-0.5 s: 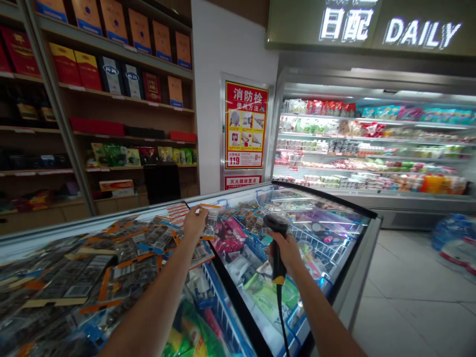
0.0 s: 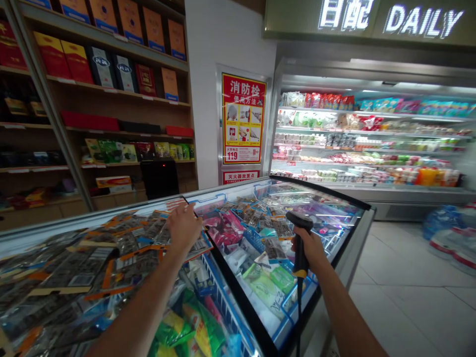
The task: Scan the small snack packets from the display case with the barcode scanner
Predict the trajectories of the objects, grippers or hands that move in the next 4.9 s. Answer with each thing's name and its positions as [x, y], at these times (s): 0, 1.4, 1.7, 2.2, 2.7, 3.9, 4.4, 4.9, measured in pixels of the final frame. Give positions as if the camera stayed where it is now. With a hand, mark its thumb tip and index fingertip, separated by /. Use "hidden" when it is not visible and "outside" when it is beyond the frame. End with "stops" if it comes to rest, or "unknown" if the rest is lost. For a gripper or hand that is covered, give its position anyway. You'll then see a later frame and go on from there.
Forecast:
black and yellow barcode scanner: [300, 244] [294, 252] [295, 251] [273, 256] [271, 265] [301, 243] [295, 245] [282, 252]
small clear snack packet: [274, 249] [277, 250] [259, 230] [241, 214] [237, 210] [172, 210] hidden hidden
left hand: [199, 216]/[195, 204] [276, 238]/[268, 238] [258, 225]/[258, 222] [239, 209]/[239, 210] [236, 205]/[236, 204] [170, 210]/[166, 203] [232, 210]/[228, 203] [247, 221]/[246, 218]
right hand: [293, 227]/[295, 235] [287, 234]/[287, 241] [289, 233]/[288, 239] [266, 236]/[264, 244] [262, 244]/[260, 252] [293, 226]/[294, 233] [289, 229]/[289, 236] [275, 234]/[274, 241]

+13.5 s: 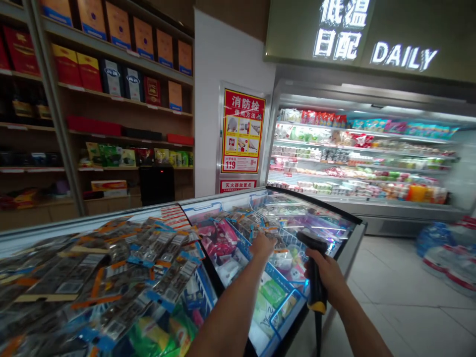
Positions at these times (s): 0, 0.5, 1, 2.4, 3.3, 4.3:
black and yellow barcode scanner: [315, 270] [281, 267] [251, 276] [255, 273] [284, 262] [288, 259]
small orange-edged snack packet: [273, 239] [239, 217] [224, 216] [224, 216] [102, 230] hidden
left hand: [275, 239]/[266, 236] [238, 219]/[238, 218] [223, 217]/[223, 215] [222, 216]/[222, 214] [147, 221]/[141, 218] [246, 226]/[244, 224]
right hand: [303, 249]/[307, 258] [272, 246]/[271, 255] [244, 250]/[242, 261] [248, 251]/[247, 263] [278, 244]/[278, 252] [280, 241]/[283, 251]

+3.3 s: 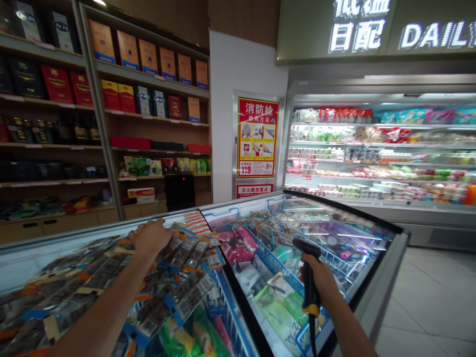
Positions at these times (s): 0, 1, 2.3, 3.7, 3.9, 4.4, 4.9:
black and yellow barcode scanner: [309, 274] [313, 271] [288, 276] [279, 284] [278, 285] [289, 272] [287, 268]
small blue-edged snack packet: hidden [268, 227] [266, 249] [242, 220] [242, 220] [236, 219] [190, 234]
left hand: [173, 226]/[169, 223] [265, 233]/[263, 230] [261, 243]/[256, 242] [242, 226]/[240, 221] [242, 227]/[240, 221] [234, 223]/[235, 220] [190, 232]/[190, 229]
right hand: [301, 253]/[301, 262] [304, 250]/[307, 261] [282, 254]/[280, 263] [270, 258]/[268, 266] [270, 258]/[268, 268] [280, 250]/[280, 260] [279, 248]/[279, 256]

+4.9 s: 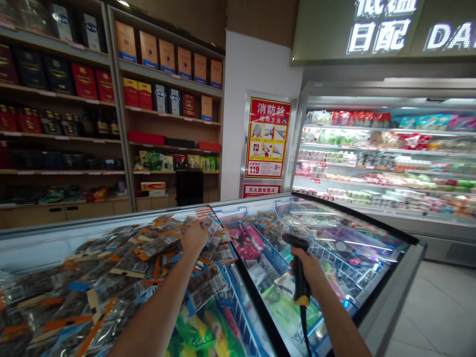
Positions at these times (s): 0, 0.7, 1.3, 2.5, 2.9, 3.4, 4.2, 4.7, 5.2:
black and yellow barcode scanner: [299, 267] [301, 270] [302, 273] [292, 279] [292, 278] [286, 282] [286, 281] [300, 269] [299, 270]
small blue-edged snack packet: hidden hidden hidden [258, 218] [259, 218] [258, 218] [258, 217] [252, 218] [204, 215]
left hand: [205, 226]/[205, 223] [254, 226]/[257, 221] [259, 233]/[256, 231] [257, 219]/[256, 219] [257, 220]/[256, 218] [257, 220]/[256, 218] [258, 219]/[256, 218] [251, 216]/[248, 215] [203, 218]/[201, 213]
right hand: [292, 247]/[291, 255] [294, 250]/[294, 260] [294, 254]/[295, 265] [284, 253]/[281, 263] [286, 252]/[282, 262] [280, 255]/[277, 266] [278, 256]/[275, 265] [293, 249]/[293, 260] [291, 250]/[291, 258]

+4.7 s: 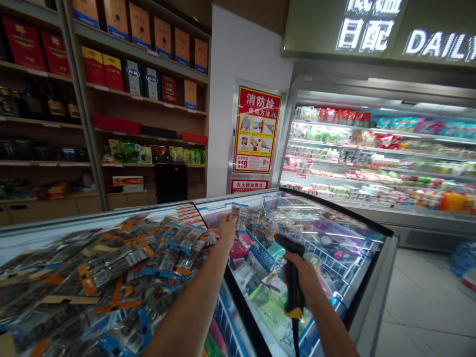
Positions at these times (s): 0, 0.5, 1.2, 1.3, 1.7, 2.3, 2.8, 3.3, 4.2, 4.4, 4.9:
black and yellow barcode scanner: [292, 275] [290, 275] [302, 279] [301, 277] [300, 274] [291, 285] [283, 290] [282, 290] [281, 293] stops
small blue-edged snack packet: [239, 217] [184, 216] hidden hidden hidden hidden hidden hidden hidden hidden hidden
left hand: [238, 215]/[236, 214] [183, 220]/[180, 214] [259, 225]/[259, 219] [261, 227]/[261, 221] [252, 227]/[246, 225] unknown
right hand: [284, 253]/[284, 264] [282, 253]/[282, 262] [294, 254]/[293, 263] [294, 255]/[292, 264] [294, 257]/[292, 264] [281, 259]/[277, 268] [274, 263]/[271, 272] [272, 261]/[268, 269] [272, 266]/[269, 275] [272, 269]/[268, 279] [270, 268]/[268, 282]

